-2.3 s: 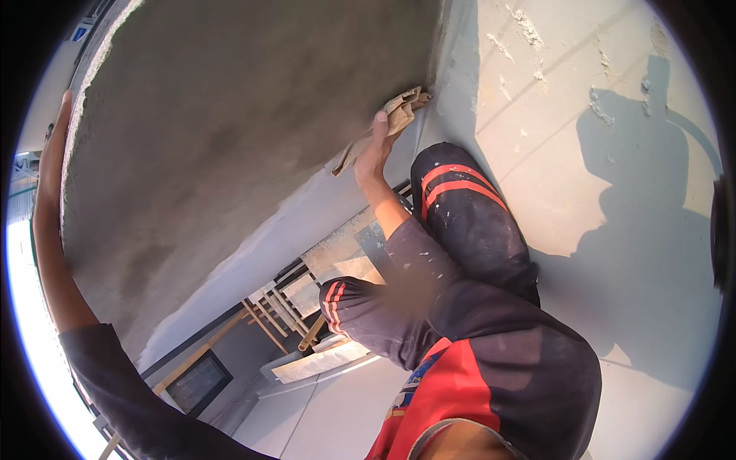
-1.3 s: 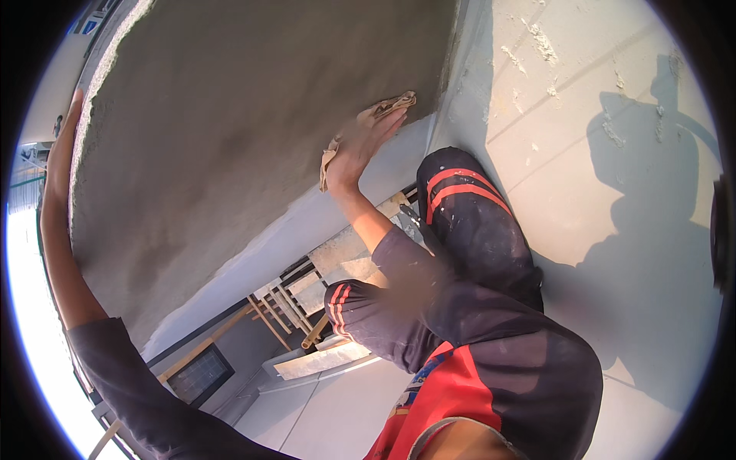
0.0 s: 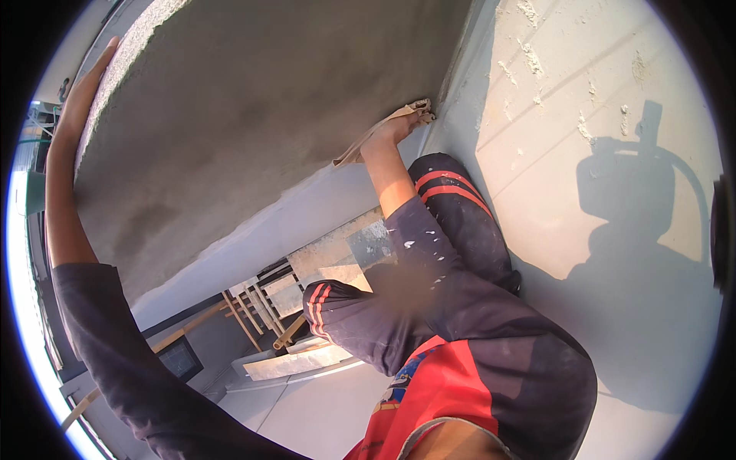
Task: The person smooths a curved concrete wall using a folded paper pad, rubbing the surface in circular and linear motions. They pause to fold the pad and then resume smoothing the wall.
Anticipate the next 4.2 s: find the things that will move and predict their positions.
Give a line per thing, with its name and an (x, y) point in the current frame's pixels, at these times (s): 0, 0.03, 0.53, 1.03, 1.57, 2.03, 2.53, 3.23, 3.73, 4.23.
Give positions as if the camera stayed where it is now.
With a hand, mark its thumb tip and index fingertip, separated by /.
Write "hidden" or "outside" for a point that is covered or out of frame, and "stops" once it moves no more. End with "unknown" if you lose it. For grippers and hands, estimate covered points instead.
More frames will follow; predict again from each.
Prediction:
folded brown paper pad: (391, 121) (390, 119) (338, 124) (332, 125) (386, 126) (367, 61) (380, 76) (398, 98) (379, 35) (380, 51)
left hand: (105, 68)/(109, 49) (107, 65)/(110, 48) (97, 78)/(100, 63) (96, 80)/(100, 56) (107, 71)/(112, 48) (103, 62)/(111, 65) (102, 57)/(111, 64) (116, 61)/(120, 43) (131, 70)/(133, 44) (134, 57)/(135, 50)
right hand: (420, 105)/(414, 99) (421, 103)/(416, 98) (361, 119)/(386, 116) (359, 125)/(388, 121) (400, 118)/(405, 121) (323, 88)/(403, 23) (363, 105)/(400, 53) (382, 111)/(415, 79) (368, 53)/(409, 8) (377, 60)/(407, 21)

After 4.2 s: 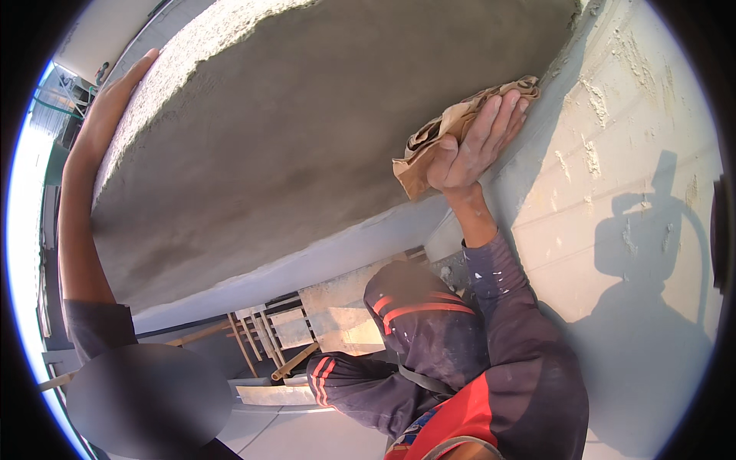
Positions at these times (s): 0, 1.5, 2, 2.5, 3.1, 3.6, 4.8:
folded brown paper pad: (451, 129) (445, 152) (450, 99) (447, 96) (447, 114) (463, 122) (503, 150)
left hand: (139, 75)/(147, 62) (147, 71)/(151, 46) (157, 42)/(160, 34) (150, 68)/(156, 49) (147, 78)/(147, 47) (138, 48)/(147, 61) (127, 74)/(140, 48)
right hand: (445, 139)/(493, 91) (423, 169)/(479, 125) (424, 132)/(494, 80) (434, 115)/(507, 60) (462, 98)/(508, 62) (385, 177)/(509, 104) (473, 140)/(556, 87)

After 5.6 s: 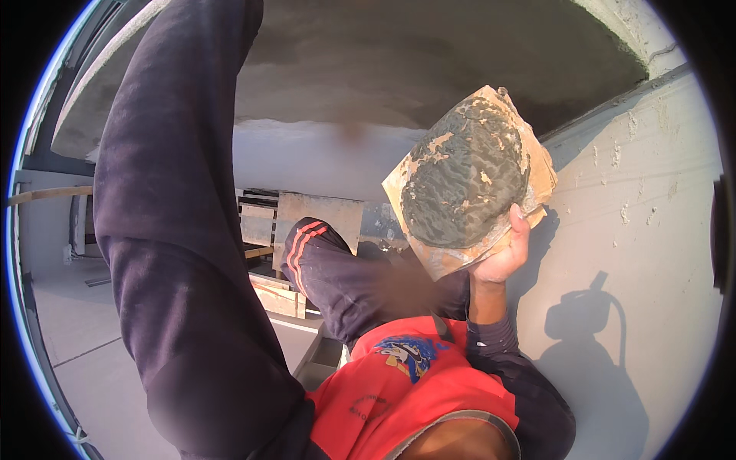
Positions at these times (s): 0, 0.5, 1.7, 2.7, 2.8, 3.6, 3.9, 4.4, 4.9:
folded brown paper pad: (469, 178) (466, 190) (418, 190) (385, 196) (382, 201) (369, 202) (368, 195) (374, 191) (356, 181)
left hand: outside (399, 131)/(396, 106) (358, 231)/(408, 214) (349, 234)/(335, 222) (354, 232)/(317, 234) (336, 215)/(316, 214) (350, 213)/(351, 211) (350, 197)/(349, 209) (335, 193)/(331, 190)
right hand: (519, 213)/(505, 179) (512, 190)/(493, 163) (431, 188)/(427, 168) (420, 191)/(413, 178) (418, 191)/(413, 178) (404, 202)/(415, 207) (410, 183)/(425, 197) (405, 192)/(416, 194) (374, 225)/(366, 201)

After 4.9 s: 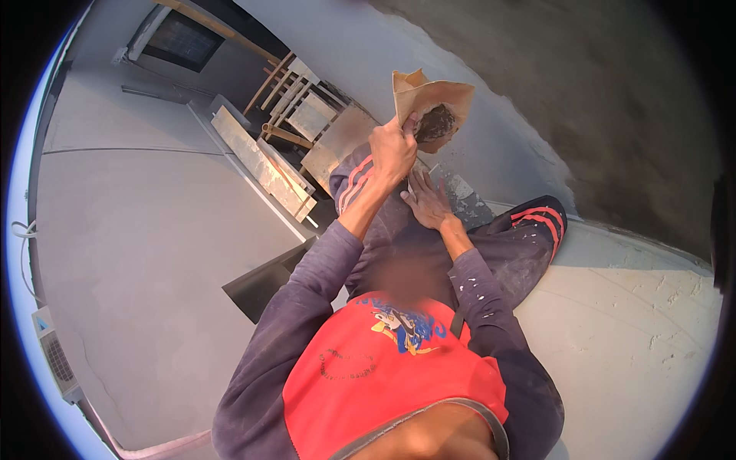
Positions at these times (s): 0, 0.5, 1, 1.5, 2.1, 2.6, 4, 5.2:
folded brown paper pad: (430, 112) (378, 95) (374, 85) (398, 115) (409, 110) (407, 112) (425, 119) (428, 127)
left hand: (401, 109)/(400, 105) (363, 89)/(365, 86) (333, 79)/(344, 76) (360, 139)/(375, 129) (380, 152)/(387, 146) (378, 156)/(380, 126) (380, 141)/(389, 128) (398, 147)/(359, 116)
right hand: (422, 163)/(429, 136) (529, 172)/(540, 68) (449, 96)/(449, 81) (450, 112)/(450, 108) (452, 131)/(457, 123) (399, 124)/(419, 85) (464, 139)/(459, 129) (456, 151)/(464, 129)

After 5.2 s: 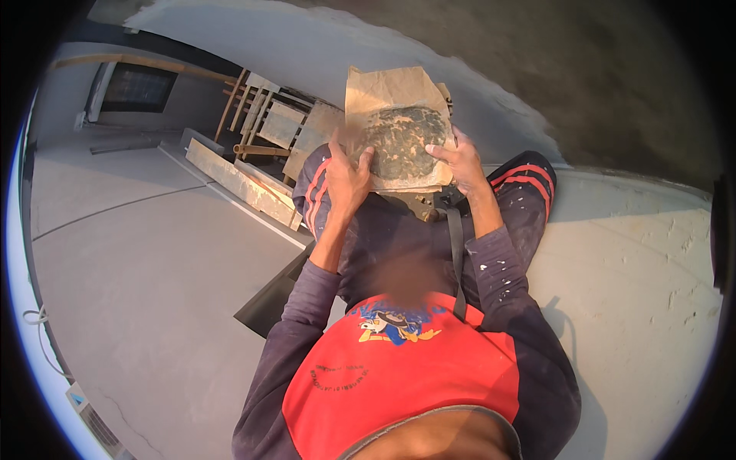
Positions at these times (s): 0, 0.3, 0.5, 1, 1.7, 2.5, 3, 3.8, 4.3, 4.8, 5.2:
folded brown paper pad: (398, 129) (399, 130) (398, 130) (398, 130) (408, 136) (400, 136) (412, 134) (419, 158) (411, 156) (370, 140) (354, 125)
left hand: (375, 155)/(332, 132) (379, 158)/(339, 134) (361, 152)/(337, 138) (357, 146)/(361, 143) (375, 151)/(379, 150) (349, 125)/(362, 124) (372, 138)/(378, 130) (396, 208)/(412, 194) (327, 205)/(400, 192) (328, 149)/(326, 128) (318, 142)/(320, 114)
right hand: (428, 147)/(432, 122) (428, 148)/(431, 124) (428, 148)/(431, 125) (438, 135)/(437, 126) (435, 144)/(431, 140) (443, 140)/(443, 131) (443, 136)/(450, 112) (455, 150)/(458, 122) (463, 148)/(457, 124) (479, 154)/(473, 129) (437, 107)/(440, 51)

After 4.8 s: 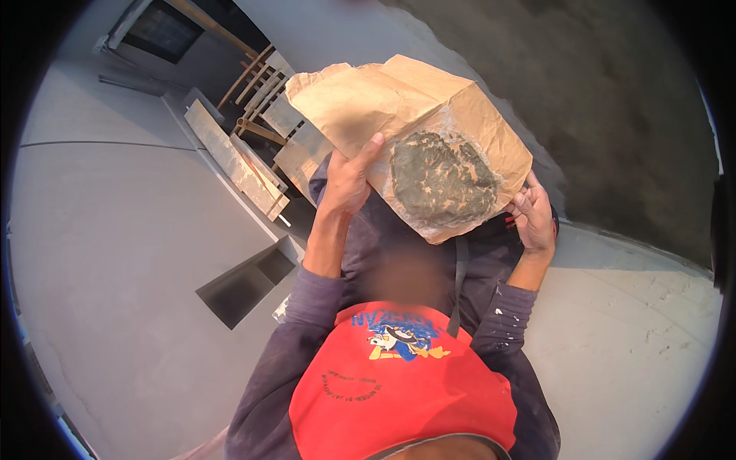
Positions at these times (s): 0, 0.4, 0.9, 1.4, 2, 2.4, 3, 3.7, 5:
folded brown paper pad: (420, 144) (423, 122) (372, 190) (385, 241) (380, 236) (370, 228) (411, 130) (413, 187) (361, 218)
left hand: (380, 137)/(378, 118) (385, 125)/(387, 101) (342, 166)/(341, 153) (343, 227)/(353, 211) (331, 210)/(333, 203) (310, 202)/(316, 189) (399, 215)/(435, 209) (362, 220)/(323, 132) (329, 264)/(343, 239)
right hand: (515, 187)/(510, 164) (511, 133)/(512, 87) (414, 170)/(421, 153) (423, 184)/(419, 178) (418, 184)/(429, 159) (405, 193)/(411, 168) (512, 160)/(455, 130) (452, 199)/(449, 169) (411, 240)/(400, 232)

